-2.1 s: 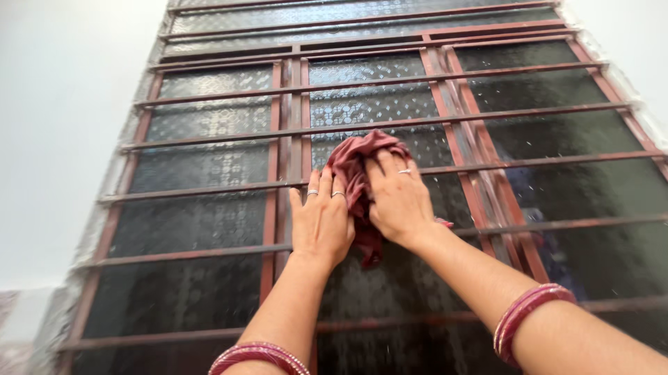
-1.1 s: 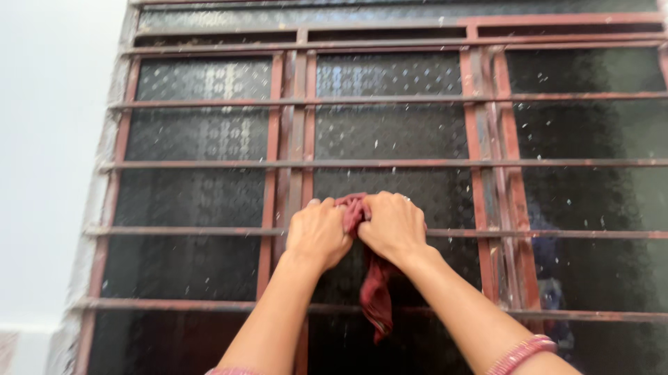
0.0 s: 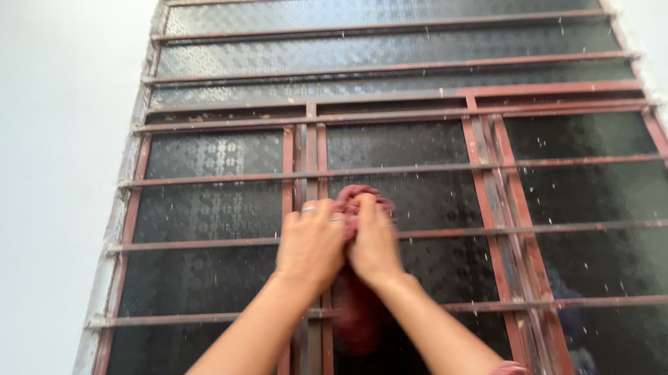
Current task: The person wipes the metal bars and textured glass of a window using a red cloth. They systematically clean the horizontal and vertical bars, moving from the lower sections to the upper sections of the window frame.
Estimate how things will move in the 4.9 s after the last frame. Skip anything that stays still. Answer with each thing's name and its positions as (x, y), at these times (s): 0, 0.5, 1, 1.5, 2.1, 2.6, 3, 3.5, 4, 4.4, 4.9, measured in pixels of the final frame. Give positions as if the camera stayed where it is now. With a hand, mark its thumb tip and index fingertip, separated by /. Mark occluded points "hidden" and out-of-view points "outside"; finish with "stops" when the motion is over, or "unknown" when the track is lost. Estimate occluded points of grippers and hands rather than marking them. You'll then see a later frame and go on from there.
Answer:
red cloth: (357, 214) (388, 203) (481, 187) (400, 192) (456, 204) (377, 204) (250, 203) (205, 201) (152, 214) (188, 228) (178, 268)
left hand: (332, 241)/(334, 228) (392, 249)/(374, 219) (437, 229)/(445, 183) (348, 232)/(377, 192) (431, 245)/(443, 215) (326, 242)/(333, 223) (219, 228)/(227, 213) (142, 229)/(147, 194) (110, 252)/(132, 210) (163, 260)/(182, 217) (142, 308)/(158, 265)
right hand: (351, 220)/(351, 206) (405, 215)/(397, 202) (451, 195)/(463, 174) (364, 208)/(375, 178) (458, 210)/(455, 195) (357, 215)/(384, 184) (246, 223)/(272, 173) (162, 221)/(203, 179) (150, 250)/(146, 214) (202, 248)/(195, 225) (164, 322)/(170, 263)

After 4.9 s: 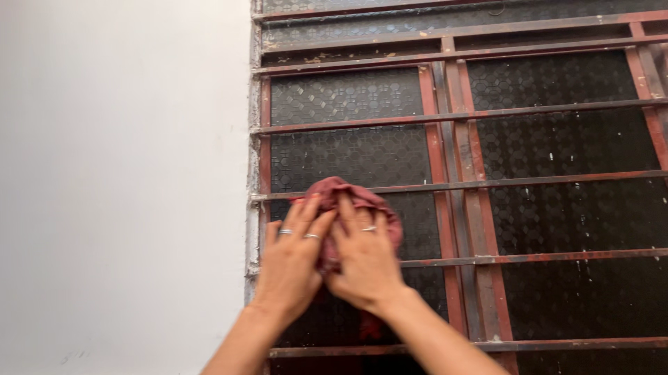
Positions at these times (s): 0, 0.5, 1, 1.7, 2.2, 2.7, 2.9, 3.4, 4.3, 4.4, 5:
red cloth: (342, 214) (336, 226) (413, 127) (410, 156) (415, 161) (414, 164) (387, 168) (407, 173) (401, 179) (399, 175) (393, 175)
left hand: (314, 253)/(327, 209) (336, 247)/(329, 213) (381, 160)/(379, 111) (389, 176)/(377, 136) (391, 188)/(384, 144) (378, 196)/(373, 169) (373, 187)/(372, 171) (371, 203)/(373, 166) (369, 201)/(367, 172) (366, 203)/(363, 171) (360, 216)/(361, 177)
right hand: (332, 266)/(332, 208) (333, 265)/(323, 236) (420, 143)/(417, 106) (414, 199)/(405, 159) (415, 193)/(412, 167) (401, 206)/(411, 168) (393, 223)/(378, 173) (414, 225)/(406, 171) (402, 238)/(396, 176) (397, 240)/(393, 174) (381, 230)/(389, 183)

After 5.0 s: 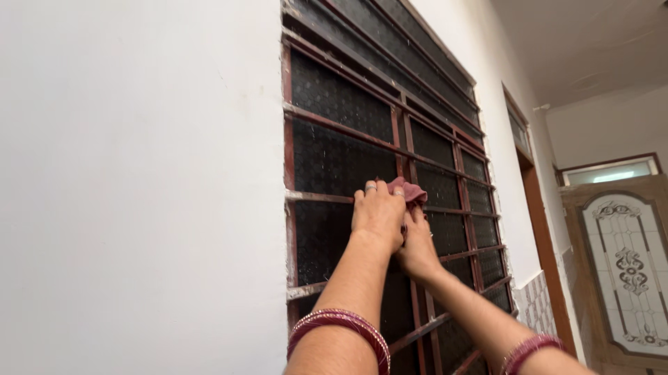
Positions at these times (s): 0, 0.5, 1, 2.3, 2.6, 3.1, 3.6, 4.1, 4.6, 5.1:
red cloth: (409, 195) (389, 134) (417, 140) (412, 116) (406, 110) (408, 121) (422, 75) (429, 58) outside (395, 26)
left hand: (392, 227)/(392, 192) (381, 162)/(381, 122) (392, 160)/(393, 123) (414, 130)/(400, 98) (408, 125)/(393, 97) (415, 125)/(399, 90) (418, 63)/(405, 66) (424, 41)/(401, 43) outside outside
right hand: (387, 240)/(398, 200) (359, 181)/(373, 147) (406, 171)/(428, 132) (412, 137)/(409, 105) (404, 123)/(409, 103) (406, 123)/(409, 105) (423, 62)/(427, 58) (424, 29)/(424, 28) (425, 11)/outside (392, 7)/outside

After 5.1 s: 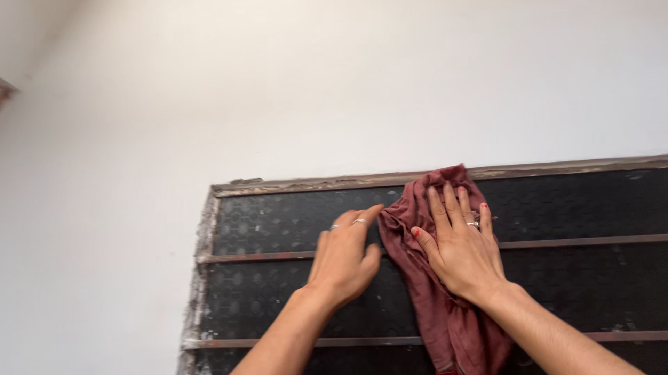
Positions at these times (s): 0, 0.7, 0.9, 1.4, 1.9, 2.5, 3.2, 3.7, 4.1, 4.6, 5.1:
red cloth: (436, 250) (306, 238) (279, 235) (264, 261) (386, 247) (464, 243) (318, 264) (449, 245) (605, 229) (610, 237) outside
left hand: (370, 245)/(373, 205) (229, 228)/(241, 185) (227, 214)/(225, 182) (249, 212)/(231, 178) (313, 220)/(298, 182) (417, 255)/(414, 206) (287, 244)/(283, 202) (443, 229)/(429, 184) (528, 226)/(518, 179) (569, 208)/(566, 170) outside
right hand: (416, 229)/(435, 187) (275, 226)/(300, 184) (241, 225)/(272, 182) (236, 240)/(235, 199) (338, 229)/(361, 187) (434, 220)/(440, 185) (290, 252)/(287, 216) (438, 230)/(430, 192) (587, 204)/(593, 178) (570, 224)/(564, 182) outside

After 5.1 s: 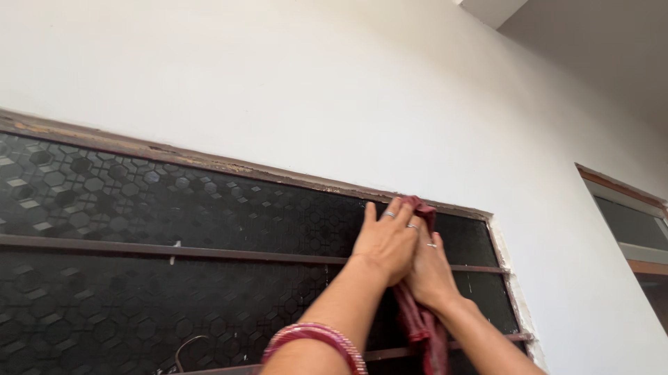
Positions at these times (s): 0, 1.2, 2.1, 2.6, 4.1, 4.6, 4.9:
red cloth: (420, 266) (488, 292) (409, 300) (266, 295) (119, 267) outside outside
left hand: (407, 243)/(415, 212) (462, 257)/(471, 225) (366, 285)/(381, 226) (204, 350)/(232, 213) (46, 313)/(95, 222) outside outside
right hand: (390, 257)/(404, 214) (467, 249)/(466, 242) (395, 260)/(401, 257) (261, 230)/(278, 239) (117, 287)/(146, 247) outside outside

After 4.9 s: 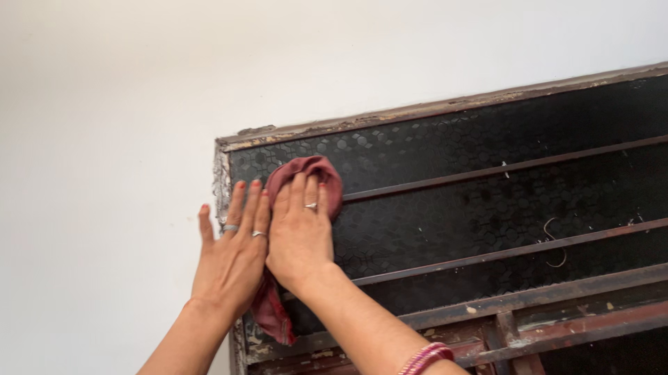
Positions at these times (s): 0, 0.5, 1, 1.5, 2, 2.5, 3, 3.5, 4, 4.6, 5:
red cloth: (301, 198) (306, 243) (377, 255) (288, 293) (442, 266) (449, 247) (465, 215) (540, 180) (652, 180) (625, 194) outside
left hand: (250, 246)/(265, 188) (259, 280)/(277, 219) (348, 277)/(362, 234) (271, 327)/(268, 268) (434, 291)/(416, 237) (415, 286)/(422, 233) (423, 239)/(429, 190) (512, 157)/(527, 112) (635, 164)/(645, 103) (611, 198)/(619, 144) (655, 201)/(653, 146)
right hand: (276, 233)/(288, 176) (303, 276)/(288, 234) (398, 290)/(386, 243) (291, 315)/(282, 268) (461, 275)/(434, 238) (439, 276)/(444, 225) (429, 226)/(472, 190) (546, 172)/(554, 152) (659, 167)/outside (604, 196)/(623, 180) (648, 190)/outside

